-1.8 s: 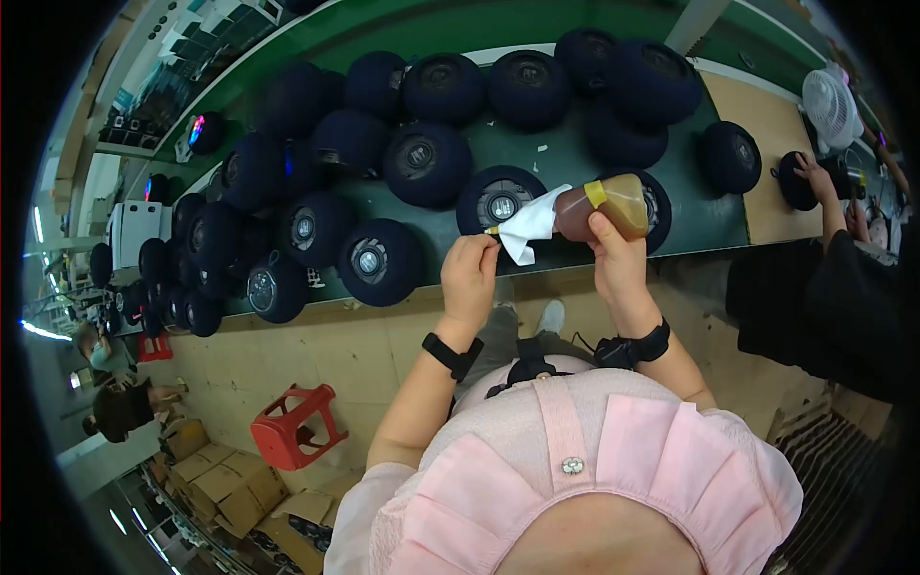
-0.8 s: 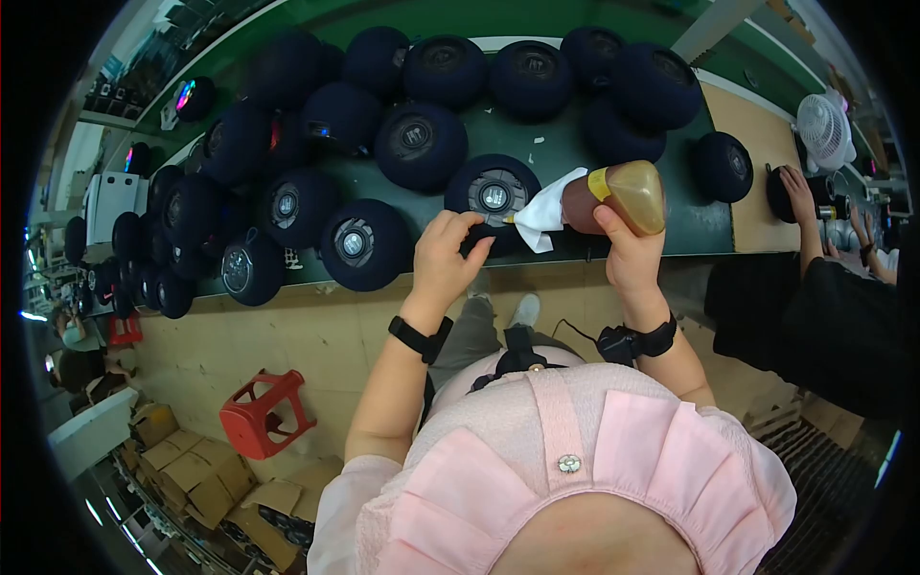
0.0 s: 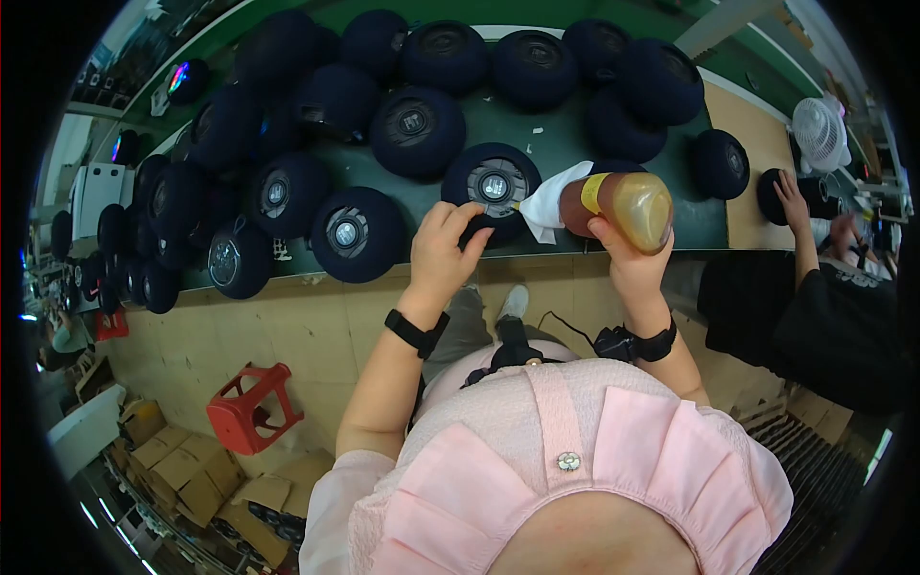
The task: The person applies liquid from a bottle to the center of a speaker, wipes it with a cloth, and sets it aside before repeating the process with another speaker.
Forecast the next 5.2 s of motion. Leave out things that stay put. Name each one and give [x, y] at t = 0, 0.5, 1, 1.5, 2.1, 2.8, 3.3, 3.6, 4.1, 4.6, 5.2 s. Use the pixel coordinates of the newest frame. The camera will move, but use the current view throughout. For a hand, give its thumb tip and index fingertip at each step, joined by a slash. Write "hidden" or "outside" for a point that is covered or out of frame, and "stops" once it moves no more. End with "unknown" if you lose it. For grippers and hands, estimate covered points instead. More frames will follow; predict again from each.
squeeze bottle of amber liquid with white cloth: [601, 206] [608, 197] [609, 201] [613, 222] [656, 244] [783, 354] [778, 370] [774, 376] [736, 357] [728, 367] [721, 326]
round navy fabric speaker: [492, 188] [492, 188] [492, 191] [494, 192] [555, 204] [709, 258] [715, 284] [713, 283] [725, 291] [696, 213] [726, 195]
left hand: [485, 232]/[479, 212] [466, 214]/[425, 194] [475, 205]/[455, 201] [471, 204]/[461, 197] [528, 224]/[508, 201] [709, 263]/[677, 226] [721, 289]/[689, 245] [712, 282]/[691, 250] [723, 291]/[710, 286] [697, 214]/[673, 206] [618, 191]/[615, 184]
right hand: [589, 226]/[626, 187] [600, 212]/[634, 176] [599, 216]/[633, 181] [626, 229]/[635, 206] [688, 250]/[657, 231] [788, 374]/[800, 353] [774, 389]/[796, 370] [769, 395]/[789, 378] [747, 377]/[739, 353] [740, 385]/[731, 363] [738, 343]/[724, 320]

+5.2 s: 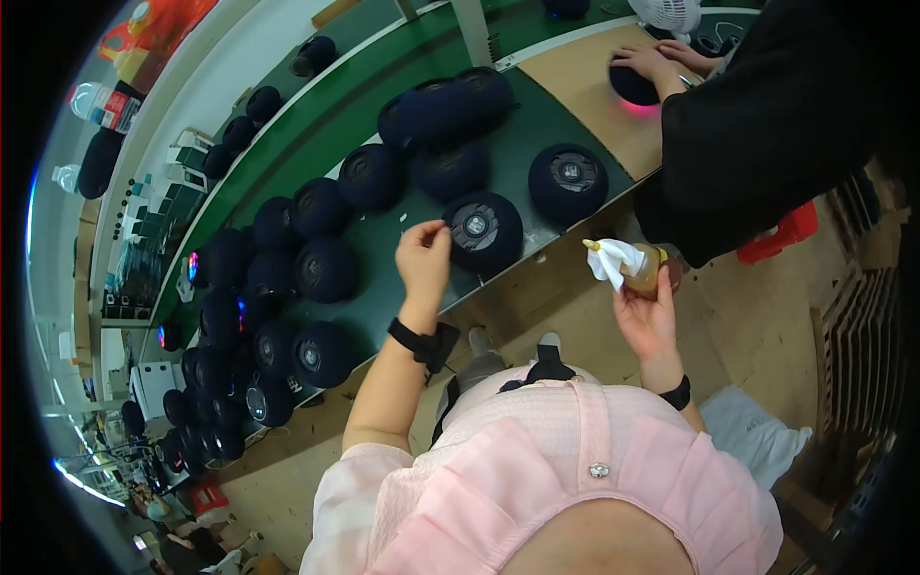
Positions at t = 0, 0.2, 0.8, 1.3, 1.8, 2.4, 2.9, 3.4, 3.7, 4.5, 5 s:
squeeze bottle of amber liquid with white cloth: [635, 266] [601, 261] [576, 277] [592, 206] [617, 201] [585, 247] [536, 260] [494, 259] [480, 249] [434, 231] [419, 232]
round navy fabric speaker: [482, 233] [482, 233] [482, 233] [505, 217] [523, 179] stops
round navy fabric speaker: [436, 116] [436, 116] [436, 116] [436, 116] [436, 116] [435, 118] [410, 247] [402, 270] stops
left hand: [443, 229]/[441, 225] [427, 249]/[414, 231] [434, 203]/[433, 213] [475, 216]/[481, 226] [449, 148]/[431, 141] [402, 109]/[397, 114] [372, 244]/[367, 233] [377, 271]/[367, 259] [368, 261]/[365, 247] [366, 272]/[351, 271] [368, 270]/[354, 272]
right hand: [666, 268]/[639, 257] [634, 258]/[605, 252] [607, 271]/[579, 264] [622, 205]/[594, 194] [643, 201]/[615, 189] [620, 245]/[588, 235] [570, 250]/[544, 243] [520, 242]/[497, 239] [505, 234]/[486, 232] [441, 230]/[447, 208] [416, 244]/[434, 205]

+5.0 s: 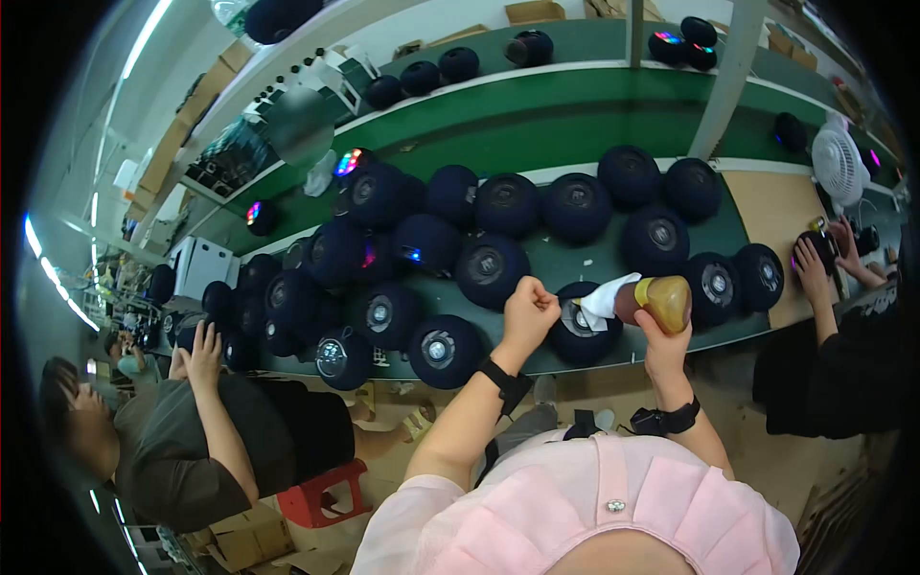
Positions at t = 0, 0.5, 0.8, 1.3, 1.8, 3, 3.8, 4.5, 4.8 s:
squeeze bottle of amber liquid with white cloth: [643, 302] [637, 304] [640, 302] [633, 305] [637, 310] [651, 298] [662, 315] stops
right hand: [639, 312]/[664, 285] [625, 318]/[655, 288] [631, 313]/[654, 287] [620, 319]/[646, 290] [624, 323]/[652, 296] [668, 298]/[663, 286] [690, 313]/[670, 303] [682, 317]/[665, 303] [676, 319]/[667, 302]

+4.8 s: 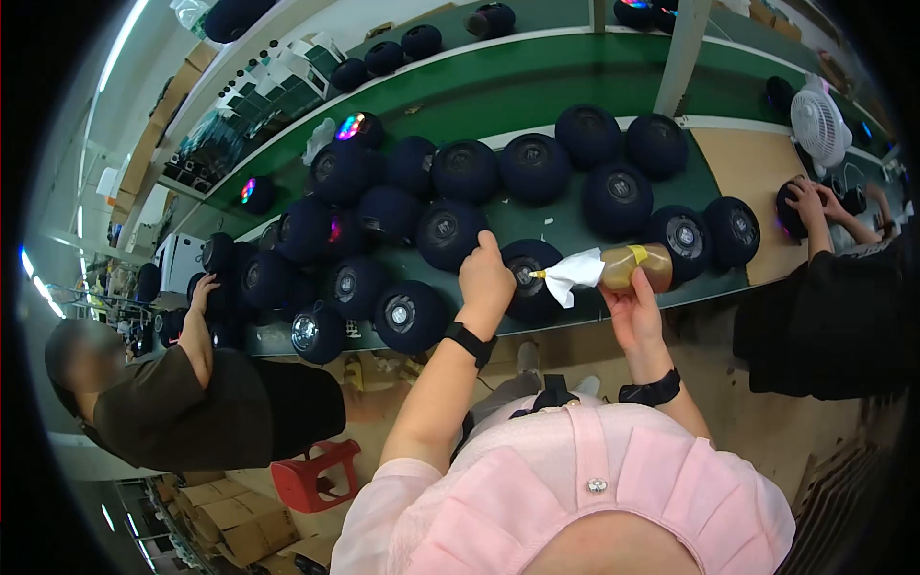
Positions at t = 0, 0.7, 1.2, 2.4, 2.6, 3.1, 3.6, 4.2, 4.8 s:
squeeze bottle of amber liquid with white cloth: [615, 269] [585, 258] [572, 266] [601, 257] [600, 258] [609, 263] [619, 264] [588, 249] [579, 249]
round navy fabric speaker: [528, 280] [535, 278] [535, 278] [535, 278] [535, 278] [540, 266] [537, 275] stops
left hand: [495, 266]/[489, 247] [494, 270]/[481, 253] [496, 270]/[482, 254] [507, 257]/[492, 245] [508, 269]/[485, 271] [520, 265]/[506, 259] [506, 266]/[502, 251] [502, 264]/[491, 252] [504, 263]/[491, 251]
right hand: [636, 270]/[627, 254] [585, 267]/[604, 242] [563, 281]/[589, 250] [617, 256]/[613, 245] [627, 254]/[610, 249] [635, 261]/[615, 253] [634, 267]/[633, 251] [580, 260]/[603, 234] [565, 264]/[591, 234]

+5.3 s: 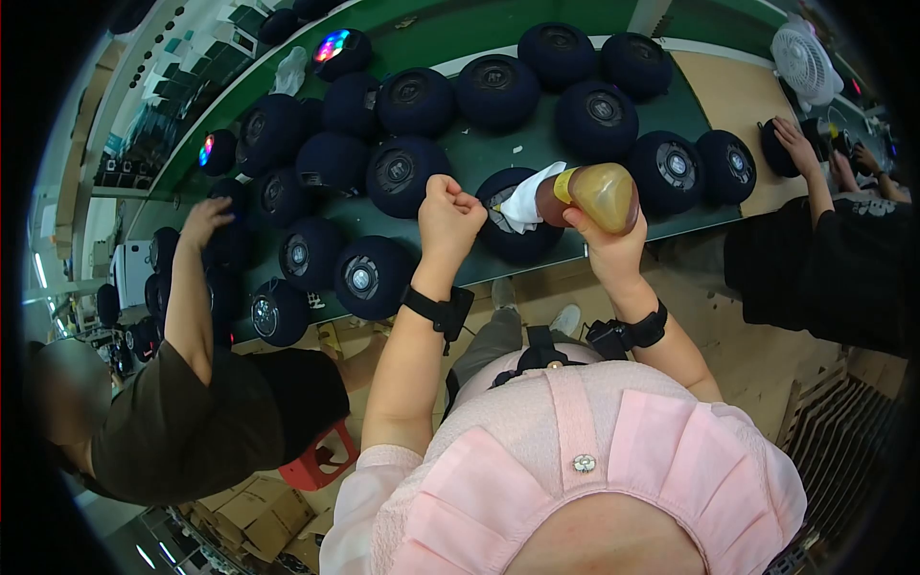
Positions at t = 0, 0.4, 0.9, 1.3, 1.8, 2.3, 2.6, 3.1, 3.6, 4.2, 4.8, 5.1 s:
squeeze bottle of amber liquid with white cloth: [578, 197] [580, 189] [592, 190] [608, 190] [618, 195] [612, 193] [593, 185] [552, 183] [557, 197] [575, 207] [649, 214] [668, 246]
left hand: [474, 206]/[458, 193] [476, 205]/[461, 192] [481, 203]/[466, 192] [513, 228]/[475, 216] [488, 207]/[460, 190] [472, 203]/[463, 178] [459, 205]/[442, 185] [466, 205]/[446, 188] [465, 205]/[446, 186] [465, 204]/[447, 187] [495, 233]/[456, 212] [506, 229]/[464, 234]
right hand: [564, 215]/[593, 179] [577, 202]/[602, 171] [592, 200]/[612, 173] [637, 186]/[614, 180] [646, 196]/[629, 181] [628, 201]/[632, 176] [589, 203]/[609, 169] [536, 204]/[564, 164] [539, 220]/[570, 179] [563, 228]/[594, 192] [679, 214]/[647, 204] [699, 246]/[670, 233]

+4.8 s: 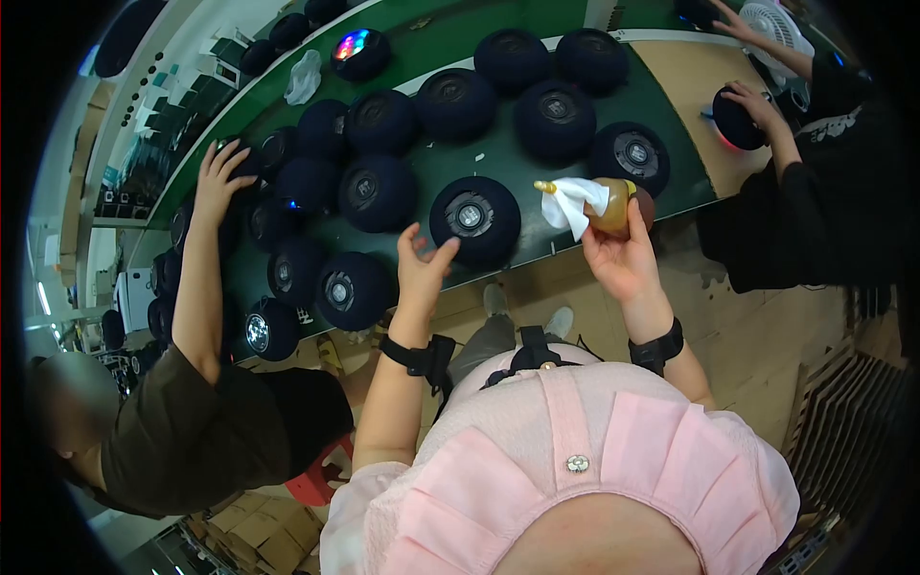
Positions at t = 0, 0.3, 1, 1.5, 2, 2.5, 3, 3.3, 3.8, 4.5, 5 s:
squeeze bottle of amber liquid with white cloth: [604, 204] [629, 234] [626, 238] [613, 238] [636, 234] [667, 227] [680, 242] [669, 242] [649, 228] [636, 225] [617, 214]
round navy fabric speaker: [474, 221] [476, 222] [471, 208] [469, 206] [484, 205] [580, 191] [614, 173] stops
round navy speaker with colorful lights: [359, 55] [359, 55] [359, 55] [359, 55] [359, 55] [359, 55] [359, 55] [359, 55] [410, 6] [498, 65] [519, 185]
left hand: [454, 238]/[419, 222] [464, 233]/[431, 243] [447, 215]/[421, 201] [435, 225]/[414, 215] [486, 242]/[440, 187] [576, 229]/[543, 172] [603, 176]/[561, 140] [412, 38]/[408, 50] [387, 27]/[396, 38] [445, 110]/[414, 92] [508, 247]/[506, 212]
right hand: [634, 200]/[602, 194] [661, 230]/[631, 221] [659, 236]/[630, 227] [647, 234]/[619, 225] [668, 236]/[643, 224] [694, 232]/[672, 217] [706, 248]/[684, 234] [697, 240]/[669, 229] [679, 229]/[652, 217] [669, 219]/[640, 212] [655, 212]/[625, 201]

